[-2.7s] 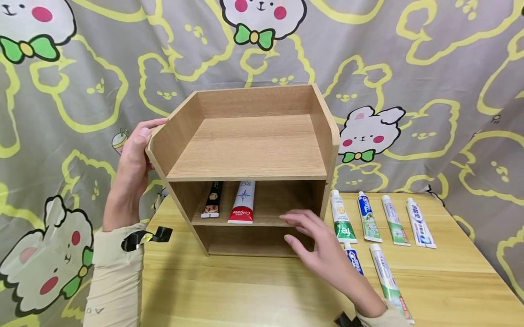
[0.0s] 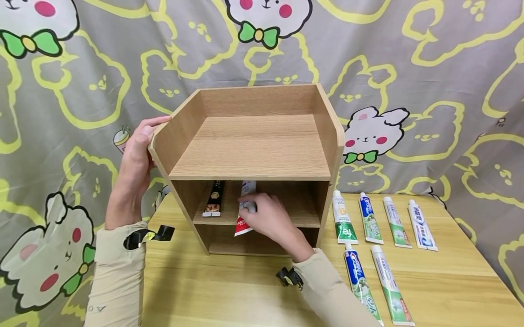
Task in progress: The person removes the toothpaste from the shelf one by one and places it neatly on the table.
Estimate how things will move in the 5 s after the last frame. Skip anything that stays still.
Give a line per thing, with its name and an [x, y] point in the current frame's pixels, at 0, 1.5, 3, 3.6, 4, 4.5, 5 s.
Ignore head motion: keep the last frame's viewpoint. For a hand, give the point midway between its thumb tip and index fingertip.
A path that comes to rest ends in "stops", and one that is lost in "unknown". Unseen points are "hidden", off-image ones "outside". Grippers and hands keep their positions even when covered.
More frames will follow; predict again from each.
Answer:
white and red Colgate toothpaste tube: [247, 202] [253, 218] [264, 234] [277, 238] [288, 240] [302, 243] [323, 247]
right hand: [240, 207] [251, 233] [264, 259] [278, 264] [291, 267] [307, 270] [327, 275]

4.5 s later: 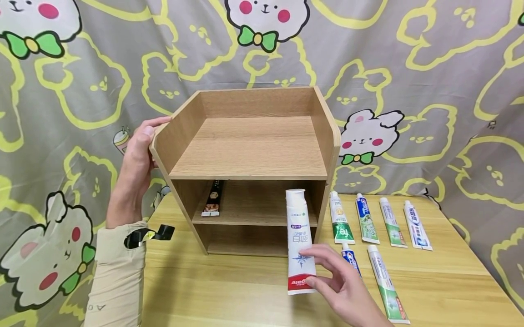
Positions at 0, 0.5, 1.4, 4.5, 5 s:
white and red Colgate toothpaste tube: [300, 241] [318, 244] [357, 248] hidden [416, 278]
right hand: [304, 267] [324, 273] [373, 273] unknown

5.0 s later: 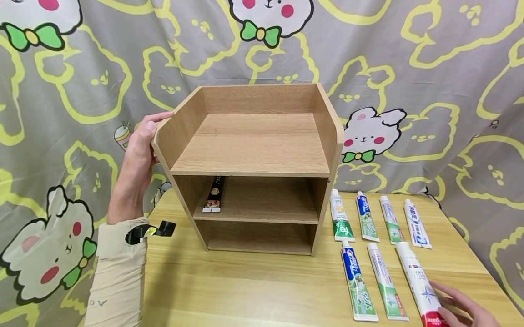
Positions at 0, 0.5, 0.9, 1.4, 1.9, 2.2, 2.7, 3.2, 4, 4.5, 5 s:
right hand: [434, 297] [408, 277] [378, 267] [342, 256] [313, 250] [296, 242] [270, 225] [243, 210] [217, 192] [209, 191] [209, 196]

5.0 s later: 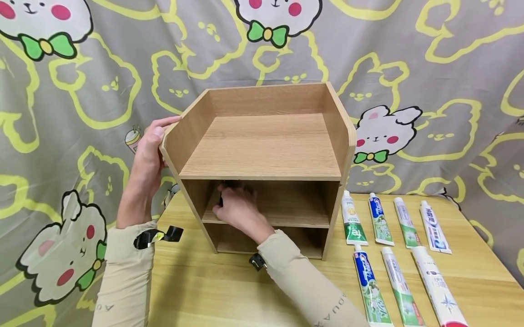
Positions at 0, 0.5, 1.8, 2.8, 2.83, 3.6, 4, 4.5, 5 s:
black toothpaste tube with white cap: [222, 195] [231, 194] [233, 203] [245, 213] [247, 212] [251, 221] [256, 228] [268, 229] [282, 233]
right hand: [217, 199] [222, 199] [229, 211] [242, 228] [242, 229] [249, 245] [253, 254] [267, 257] [284, 261]

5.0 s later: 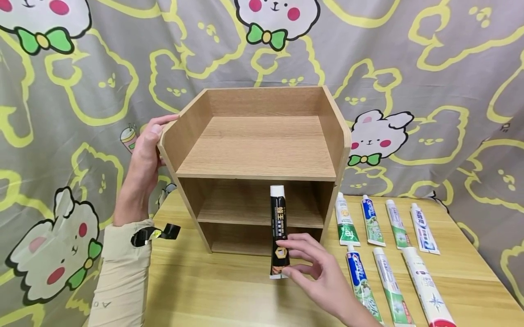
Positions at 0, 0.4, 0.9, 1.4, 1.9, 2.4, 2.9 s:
black toothpaste tube with white cap: [279, 231] [292, 232] [309, 232] [326, 233] [349, 237] [373, 242] [395, 250]
right hand: [280, 259] [293, 260] [311, 261] [329, 261] [354, 267] [379, 269] [404, 276]

